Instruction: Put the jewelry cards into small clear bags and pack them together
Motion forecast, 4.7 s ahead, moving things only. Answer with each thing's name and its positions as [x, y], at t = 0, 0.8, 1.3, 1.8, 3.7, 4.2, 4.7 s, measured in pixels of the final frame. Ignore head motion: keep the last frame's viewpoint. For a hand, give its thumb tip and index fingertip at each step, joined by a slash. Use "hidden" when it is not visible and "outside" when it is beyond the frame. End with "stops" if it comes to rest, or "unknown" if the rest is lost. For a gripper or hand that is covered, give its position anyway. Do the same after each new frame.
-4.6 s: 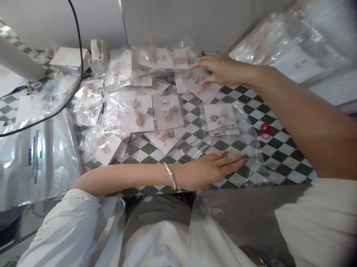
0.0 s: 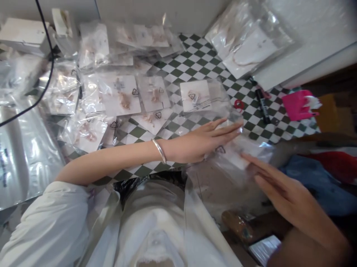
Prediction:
bagged white jewelry card: [235, 154] [186, 95] [197, 94] [193, 96] [193, 96] hidden hidden
bagged white jewelry card: [154, 93] [154, 93] [154, 93] [154, 93] [215, 128] [187, 99] [185, 97]
left hand: [200, 142]/[239, 131] [217, 155]/[246, 135] [210, 146]/[243, 129] [202, 138]/[231, 136] [201, 147]/[246, 138] [209, 152]/[251, 140] [226, 119]/[255, 100]
right hand: [255, 175]/[243, 158] [181, 134]/[198, 116] [178, 138]/[197, 118] [214, 114]/[204, 112] [219, 161]/[213, 143] [179, 130]/[203, 113] [202, 126]/[188, 119]

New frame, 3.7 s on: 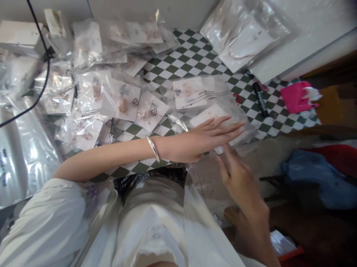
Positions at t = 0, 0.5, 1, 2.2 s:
clear packing bag with printed warning: [209, 111] [206, 111] [202, 111] [200, 109]
bagged white jewelry card: [211, 122] [182, 95] [180, 93] [180, 93]
left hand: [197, 142]/[242, 130] [205, 146]/[247, 133] [219, 112]/[248, 91] [194, 130]/[205, 118]
right hand: [217, 156]/[211, 138] [176, 127]/[200, 109] [199, 122]/[185, 115] [202, 172]/[194, 171]

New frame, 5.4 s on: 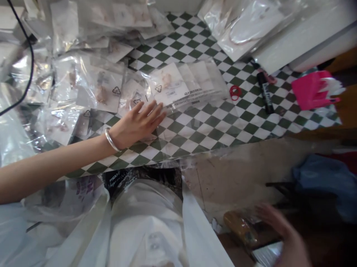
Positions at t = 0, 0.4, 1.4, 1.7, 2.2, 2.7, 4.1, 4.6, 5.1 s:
clear packing bag with printed warning: [190, 100] [190, 100] [197, 100] [192, 83] [185, 87] [188, 89] outside [229, 10] [220, 15]
bagged white jewelry card: [168, 83] [168, 83] [168, 83] [167, 85] [168, 88] [169, 91] hidden hidden hidden
left hand: [153, 119]/[166, 113] [159, 120]/[174, 117] [163, 109]/[174, 106] [159, 82]/[167, 97] [151, 89]/[154, 91] [146, 90]/[150, 80] [128, 126]/[127, 92] unknown

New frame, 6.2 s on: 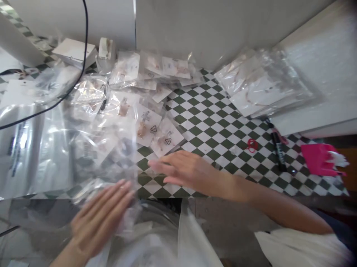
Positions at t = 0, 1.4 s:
empty clear plastic bag: [105, 156] [196, 158]
left hand: [121, 207]/[135, 194] [191, 187]/[204, 173]
right hand: [168, 172]/[150, 163] [210, 191]/[206, 181]

